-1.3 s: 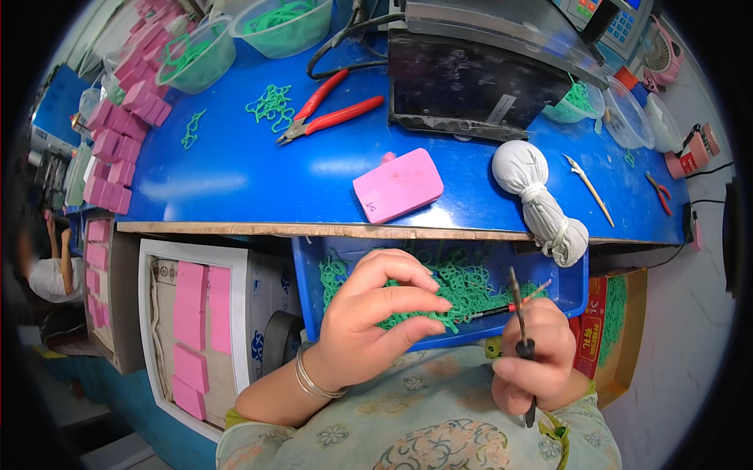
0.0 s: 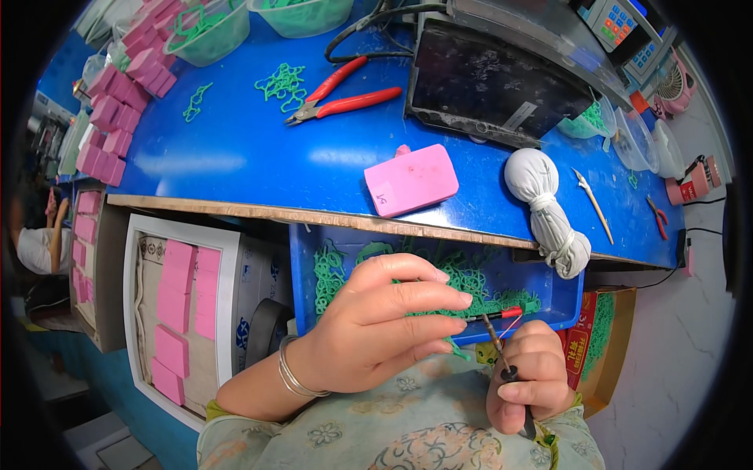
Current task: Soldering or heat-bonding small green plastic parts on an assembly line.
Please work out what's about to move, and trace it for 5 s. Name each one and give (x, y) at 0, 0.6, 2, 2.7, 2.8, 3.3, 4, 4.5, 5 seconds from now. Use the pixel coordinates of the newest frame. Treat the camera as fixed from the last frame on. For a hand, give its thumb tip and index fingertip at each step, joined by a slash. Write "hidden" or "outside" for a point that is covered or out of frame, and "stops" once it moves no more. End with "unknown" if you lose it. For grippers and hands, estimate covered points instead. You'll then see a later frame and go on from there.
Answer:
black-handled soldering iron: (509, 374) (512, 388) (508, 389) (503, 324) (504, 324) (498, 318) stops
small green plastic part: (456, 349) (454, 345) hidden (462, 339) (461, 337) (457, 335) stops
right hand: (494, 422)/(504, 388) (513, 429)/(508, 403) (517, 435)/(506, 405) (449, 359)/(464, 338) (448, 356)/(465, 337) (451, 349)/(467, 330) (450, 344)/(465, 323) (444, 358)/(463, 335) (448, 349)/(463, 330)

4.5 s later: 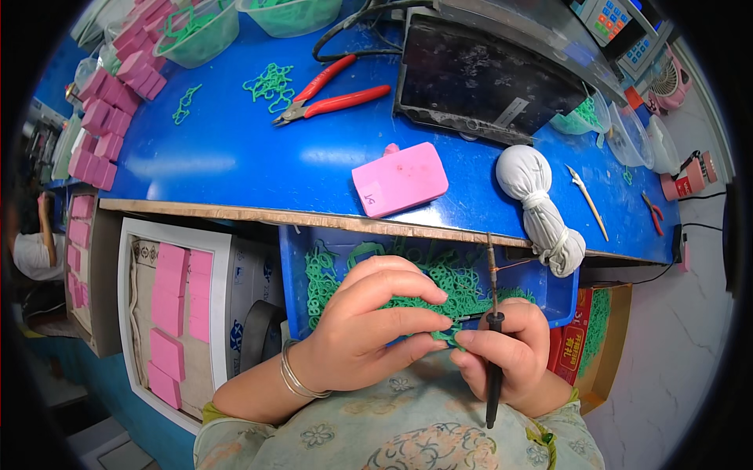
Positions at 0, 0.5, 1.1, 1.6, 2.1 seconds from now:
black-handled soldering iron: (495, 323) (494, 318) (495, 308) (515, 318) (511, 316)
left hand: (434, 347)/(441, 324) (433, 343)/(438, 324) (438, 347)/(441, 300) (432, 339)/(437, 317) (428, 337)/(433, 320)
right hand: (438, 360)/(455, 336) (441, 350)/(455, 331) (449, 340)/(462, 321) (463, 352)/(477, 332) (462, 345)/(476, 326)

